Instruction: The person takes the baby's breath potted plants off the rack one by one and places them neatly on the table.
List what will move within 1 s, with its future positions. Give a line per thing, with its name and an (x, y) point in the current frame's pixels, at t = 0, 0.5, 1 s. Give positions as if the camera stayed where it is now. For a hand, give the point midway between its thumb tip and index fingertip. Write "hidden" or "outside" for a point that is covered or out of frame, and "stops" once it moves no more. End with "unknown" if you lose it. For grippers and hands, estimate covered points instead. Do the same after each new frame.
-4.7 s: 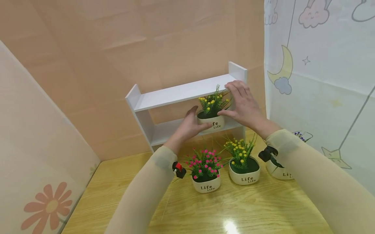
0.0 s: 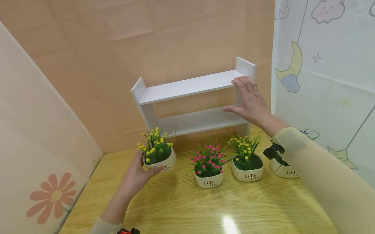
yellow-flowered plant in white pot: (159, 154) (165, 168) hidden
left hand: (160, 161) (165, 172) unknown

